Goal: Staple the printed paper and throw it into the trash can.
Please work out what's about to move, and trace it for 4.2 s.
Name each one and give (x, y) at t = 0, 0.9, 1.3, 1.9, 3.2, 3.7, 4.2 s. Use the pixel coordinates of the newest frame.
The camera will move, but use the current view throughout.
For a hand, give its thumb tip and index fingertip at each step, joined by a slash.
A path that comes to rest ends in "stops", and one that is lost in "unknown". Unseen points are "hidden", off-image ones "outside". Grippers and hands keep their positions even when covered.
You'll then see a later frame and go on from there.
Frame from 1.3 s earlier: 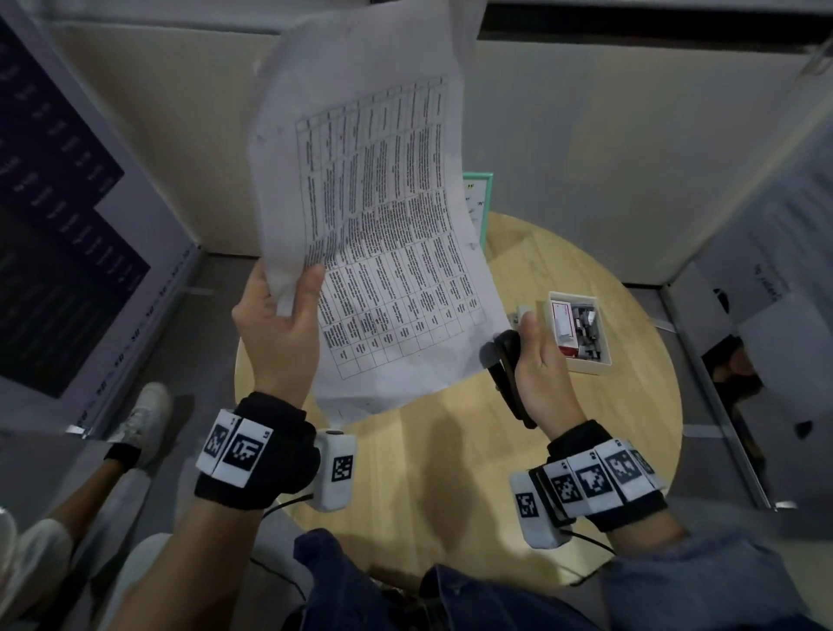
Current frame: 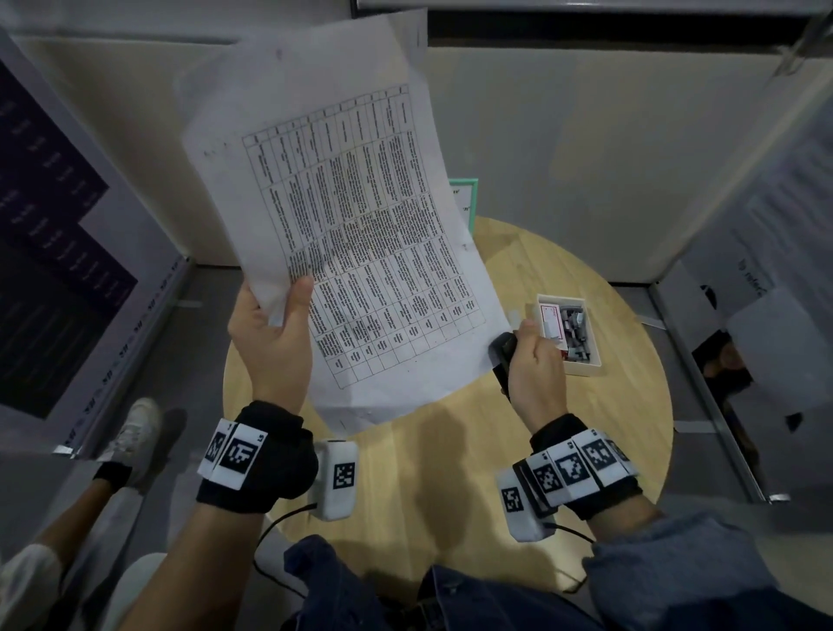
printed paper sheets: (349, 228) (311, 275) (340, 261) (466, 220) (521, 89) (528, 82) (408, 213)
black stapler: (502, 360) (488, 323) (494, 361) (494, 361) (494, 361) (494, 361) hidden
left hand: (304, 279)/(287, 265) (276, 306)/(265, 298) (305, 292)/(288, 280) (511, 292)/(471, 260) (553, 225)/(529, 177) (557, 230)/(521, 179) (361, 281)/(386, 258)
right hand: (529, 315)/(519, 362) (485, 339)/(503, 325) (486, 292)/(487, 304) (509, 335)/(515, 330) (615, 293)/(596, 273) (619, 286)/(599, 259) (518, 321)/(549, 266)

